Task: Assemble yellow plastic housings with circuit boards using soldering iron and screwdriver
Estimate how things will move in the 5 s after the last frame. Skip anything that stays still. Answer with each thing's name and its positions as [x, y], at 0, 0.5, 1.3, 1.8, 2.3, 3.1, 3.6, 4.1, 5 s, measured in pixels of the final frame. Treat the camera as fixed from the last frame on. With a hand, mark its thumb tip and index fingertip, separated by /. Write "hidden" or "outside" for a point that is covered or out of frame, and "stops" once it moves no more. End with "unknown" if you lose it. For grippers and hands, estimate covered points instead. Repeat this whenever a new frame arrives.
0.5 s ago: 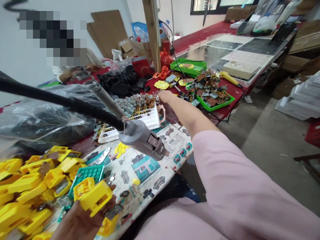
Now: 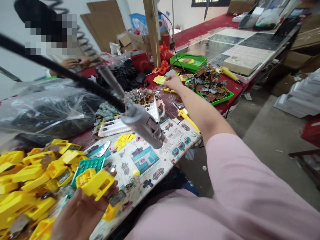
yellow plastic housing with wired circuit board: [98, 185] [106, 196] [111, 233] [109, 237] [111, 237] [116, 236] [114, 236] [115, 234] [113, 232]
left hand: [80, 182]/[91, 169] [88, 200]/[111, 181] outside/[114, 212] outside/[113, 217] outside/[111, 221] outside/[116, 224] outside/[113, 225] outside/[114, 222] outside/[109, 225]

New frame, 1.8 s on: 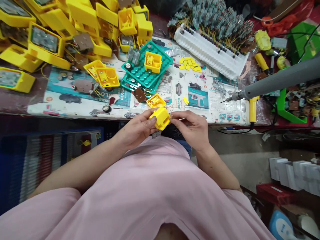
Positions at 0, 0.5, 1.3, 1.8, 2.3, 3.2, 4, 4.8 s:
left hand: [160, 116]/[164, 110] [162, 119]/[162, 111] [166, 130]/[165, 116] [164, 126]/[163, 114] [160, 116]/[163, 113] [163, 123]/[157, 111] [153, 115]/[157, 111] [158, 123]/[156, 111]

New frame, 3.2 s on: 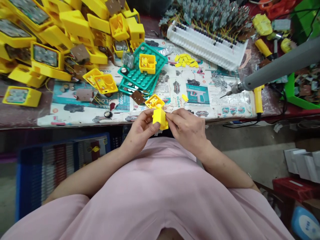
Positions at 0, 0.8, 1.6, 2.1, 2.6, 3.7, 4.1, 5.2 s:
yellow plastic housing with wired circuit board: [160, 118] [157, 118] [158, 119] [157, 122] [157, 128] [158, 123] [171, 108] [154, 94]
left hand: [162, 123]/[156, 112] [151, 116]/[156, 111] [156, 124]/[155, 112] [154, 125]/[155, 113] [151, 124]/[160, 121] [163, 131]/[157, 116] [179, 116]/[173, 100] [148, 78]/[158, 89]
right hand: [170, 117]/[166, 119] [167, 116]/[164, 118] [167, 117]/[166, 118] [167, 120]/[166, 122] [163, 135]/[168, 125] [164, 123]/[161, 121] [169, 109]/[171, 105] [190, 94]/[188, 94]

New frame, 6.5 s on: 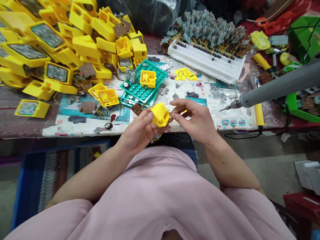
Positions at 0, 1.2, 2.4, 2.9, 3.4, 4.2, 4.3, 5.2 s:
yellow plastic housing with wired circuit board: [161, 114] [161, 115] [160, 115] [159, 115] [158, 115] [175, 133] [177, 134] [182, 144]
left hand: [157, 111]/[159, 109] [160, 111]/[160, 111] [164, 120]/[158, 109] [160, 118]/[156, 108] [151, 111]/[157, 110] [171, 149]/[176, 118] [171, 147]/[179, 125] [178, 157]/[186, 141]
right hand: [172, 115]/[167, 106] [172, 112]/[164, 107] [170, 112]/[167, 114] [170, 119]/[165, 115] [170, 116]/[164, 108] [185, 131]/[180, 128] [186, 131]/[181, 128] [192, 141]/[186, 136]

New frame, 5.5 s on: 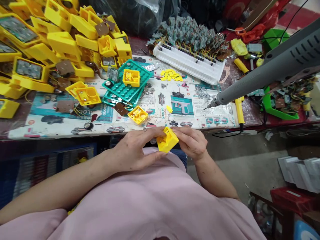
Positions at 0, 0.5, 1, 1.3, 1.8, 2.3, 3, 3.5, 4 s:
yellow soldering iron: [239, 109] [239, 109] [239, 109] [239, 109] [240, 106] outside [201, 143] [207, 133] [205, 127]
yellow plastic housing with wired circuit board: [167, 140] [165, 136] [153, 82] [166, 116] stops
small flat yellow plastic cover: [169, 109] [169, 109] [166, 109] [181, 107] stops
left hand: [163, 154]/[171, 136] [162, 151]/[169, 135] [154, 94]/[156, 74] [160, 121]/[170, 114] [162, 113]/[165, 110] [202, 153]/[205, 155] [200, 122]/[198, 122] [203, 115]/[206, 119] [157, 110]/[159, 112]
right hand: [178, 137]/[171, 130] [176, 134]/[169, 127] [167, 109]/[166, 107] [194, 112]/[191, 111] [238, 113]/[239, 115] [301, 187]/[288, 182] [201, 168]/[212, 160] [202, 139]/[218, 116] [190, 123]/[190, 109]

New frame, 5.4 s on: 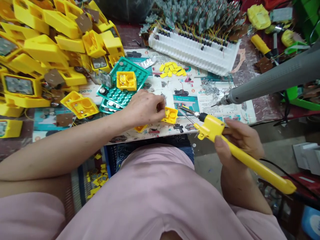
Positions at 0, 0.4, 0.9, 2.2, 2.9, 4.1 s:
yellow soldering iron: hidden [210, 146] [208, 145] [216, 142] [225, 142] [218, 142]

